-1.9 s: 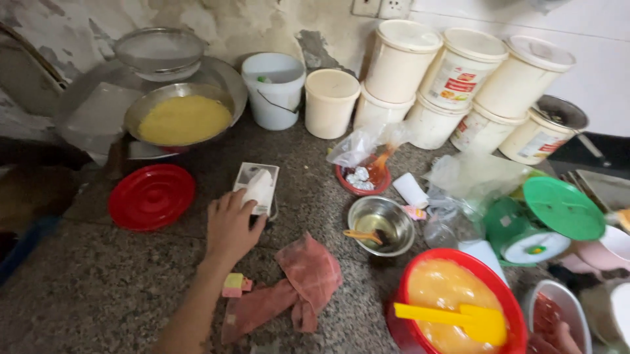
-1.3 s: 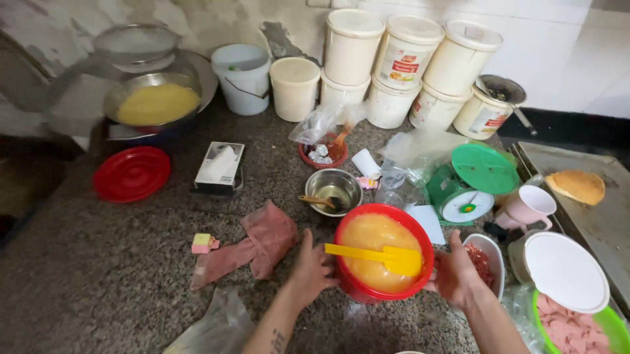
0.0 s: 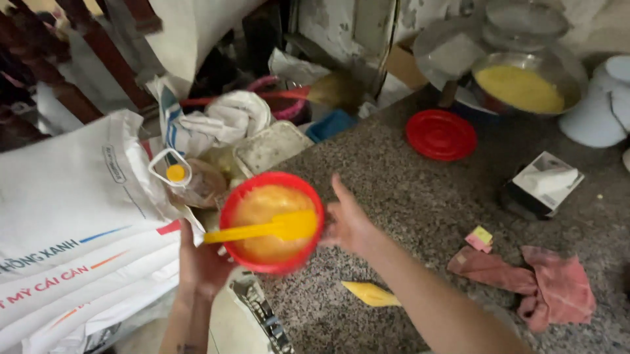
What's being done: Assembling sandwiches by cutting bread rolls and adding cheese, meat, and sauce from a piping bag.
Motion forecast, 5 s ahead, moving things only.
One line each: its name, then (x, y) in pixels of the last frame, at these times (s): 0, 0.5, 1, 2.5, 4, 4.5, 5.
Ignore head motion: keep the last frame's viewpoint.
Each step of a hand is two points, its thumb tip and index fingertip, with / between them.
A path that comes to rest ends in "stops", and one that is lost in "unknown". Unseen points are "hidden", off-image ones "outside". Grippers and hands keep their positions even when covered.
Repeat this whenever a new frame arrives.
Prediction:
red bucket of sauce with yellow spatula: (272, 224) (269, 204) stops
clear piping bag with yellow sauce: (379, 294) (379, 294) (412, 303) (572, 353) outside outside outside
left hand: (181, 220)/(228, 226) (236, 258)/(243, 263) (370, 300)/(383, 278) outside outside (608, 303)/(591, 260) (385, 315)/(376, 310)
right hand: (338, 173)/(312, 208) (458, 196)/(426, 210) outside outside unknown

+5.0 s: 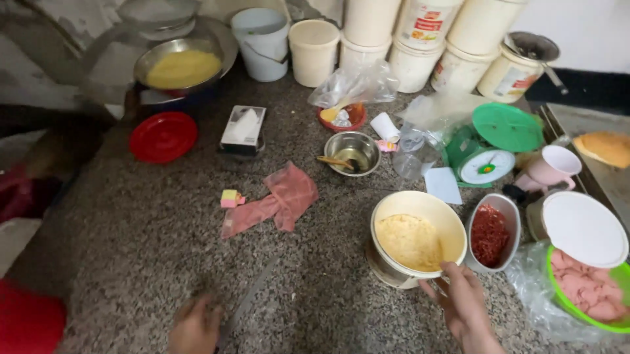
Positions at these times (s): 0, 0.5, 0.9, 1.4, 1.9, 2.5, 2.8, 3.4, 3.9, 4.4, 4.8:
open cream tub of shredded cheese: (415, 239) (350, 216) (303, 181) (282, 171) stops
long knife with black handle: (241, 305) (241, 305) (241, 305) (243, 313) (170, 320) (275, 326) outside (352, 324) (301, 261) (346, 266) (353, 353)
pink cloth: (276, 201) (270, 201) (232, 195) (222, 199) stops
left hand: (219, 304)/(213, 306) (283, 217)/(288, 201) (231, 231)/(229, 212) (230, 350)/(224, 341) (191, 339)/(187, 329) outside/(252, 344) outside outside (292, 278)/(298, 271) (321, 283)/(338, 274) outside
right hand: (440, 263)/(441, 266) (378, 230)/(379, 237) (318, 185)/(331, 191) (343, 233)/(336, 237) (378, 289)/(370, 292) (387, 317)/(380, 319) (405, 318)/(399, 326) (451, 330)/(441, 334) outside outside outside

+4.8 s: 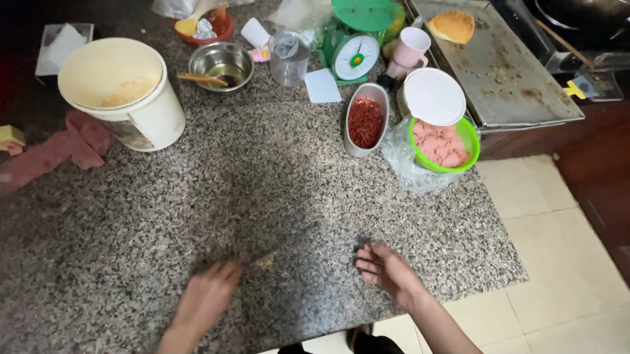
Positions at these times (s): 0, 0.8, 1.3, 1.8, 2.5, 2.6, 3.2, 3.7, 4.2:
long knife with black handle: (261, 259) (351, 225) (345, 221) (347, 228) (345, 251) (378, 235) (374, 241) (430, 230) (373, 244)
left hand: (223, 290)/(232, 281) (356, 261)/(346, 263) (340, 260)/(331, 258) (320, 254)/(339, 243) (345, 280)/(344, 268) (365, 280)/(365, 265) (392, 273)/(383, 273) (438, 251)/(438, 252) (355, 287)/(357, 267)
right hand: (372, 245)/(365, 246) (478, 238)/(463, 238) (440, 222)/(429, 222) (455, 198)/(449, 199) (429, 202)/(420, 205) (434, 209)/(426, 211) (488, 222)/(477, 222) (514, 217)/(503, 218) (503, 216)/(491, 218)

